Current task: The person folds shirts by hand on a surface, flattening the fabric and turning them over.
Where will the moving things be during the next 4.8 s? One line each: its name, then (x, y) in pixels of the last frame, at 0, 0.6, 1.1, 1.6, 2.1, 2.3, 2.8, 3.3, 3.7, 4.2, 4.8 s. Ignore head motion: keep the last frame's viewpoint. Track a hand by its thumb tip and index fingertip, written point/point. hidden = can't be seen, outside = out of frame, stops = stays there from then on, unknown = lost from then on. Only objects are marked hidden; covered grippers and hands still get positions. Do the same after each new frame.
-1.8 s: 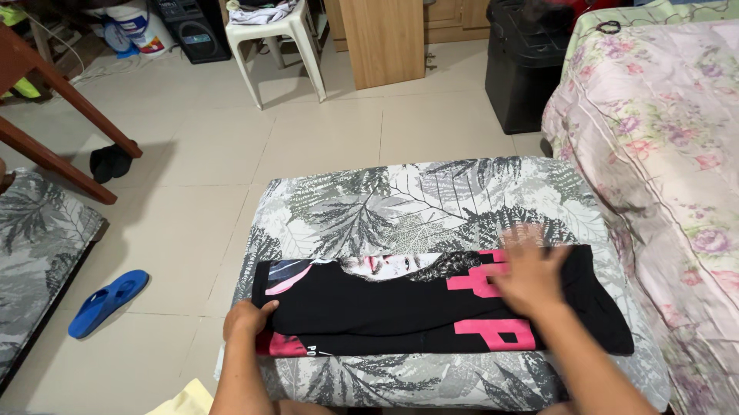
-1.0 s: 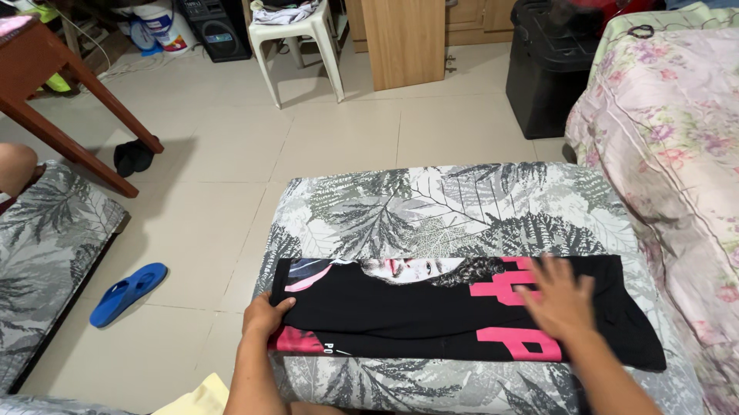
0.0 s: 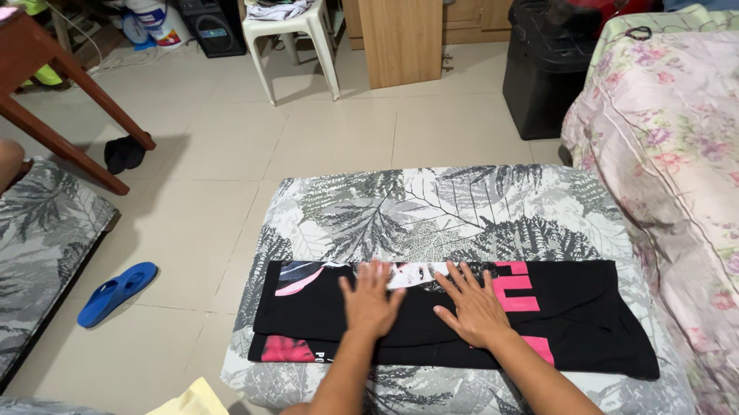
left hand: (404, 291)/(386, 262) (311, 278)/(290, 263) (303, 287)/(270, 279) (314, 310)/(269, 296) (393, 334)/(374, 287) (347, 313)/(322, 278) (281, 306)/(254, 307) (270, 299)/(245, 307) (277, 299)/(257, 312) (269, 291)/(254, 308) (270, 291)/(256, 301)
right hand: (435, 310)/(437, 272) (434, 309)/(435, 272) (432, 311)/(435, 274) (450, 389)/(441, 341) (431, 394)/(420, 329) (452, 405)/(438, 333) outside/(447, 351) (437, 366)/(442, 340) (443, 373)/(438, 329) (446, 362)/(449, 321) (466, 327)/(472, 284)

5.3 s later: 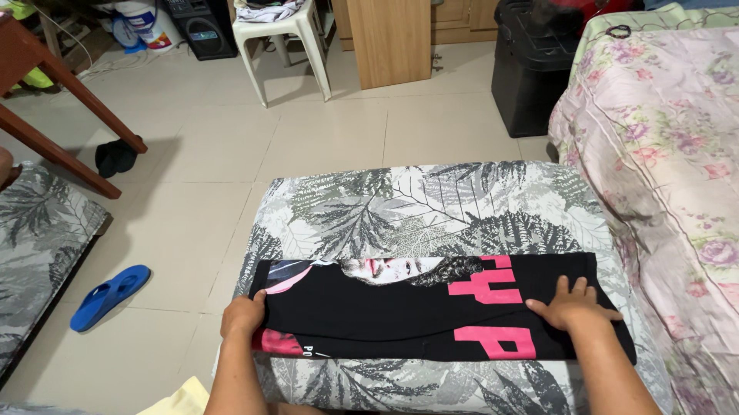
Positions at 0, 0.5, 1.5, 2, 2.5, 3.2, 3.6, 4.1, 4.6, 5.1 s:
left hand: (262, 291)/(249, 301) (263, 292)/(248, 302) (410, 290)/(398, 258) (328, 282)/(308, 258) (299, 279)/(270, 267) (291, 343)/(253, 287) (341, 348)/(326, 268) (289, 346)/(254, 283) (250, 308)/(244, 301) (276, 303)/(248, 311)
right hand: (525, 300)/(558, 273) (498, 288)/(511, 254) (420, 303)/(426, 263) (448, 300)/(458, 262) (447, 300)/(460, 263) (420, 387)/(407, 325) (399, 402)/(385, 343) (424, 404)/(406, 365) (443, 374)/(456, 364) (486, 333)/(511, 334)

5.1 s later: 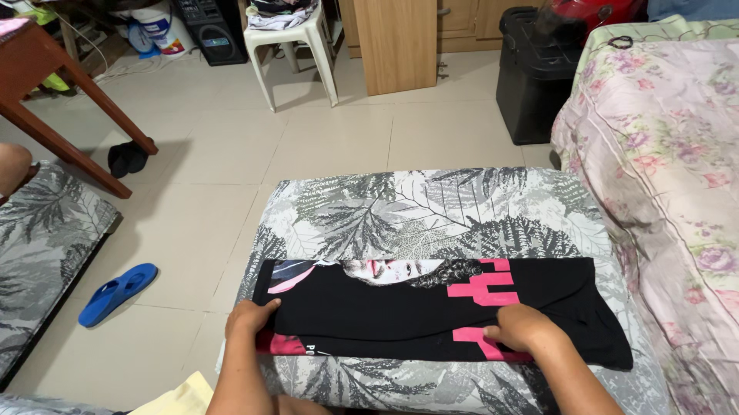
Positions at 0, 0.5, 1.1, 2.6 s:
black T-shirt with pink lettering and face print: (438, 310) (453, 312) (478, 315) (478, 309)
left hand: (279, 302)/(252, 310) (313, 283)/(299, 269) (398, 302)/(402, 290) (366, 274)/(364, 264)
right hand: (486, 334)/(510, 335) (417, 310)/(418, 299) (418, 292)/(411, 294) (477, 284)/(481, 250)

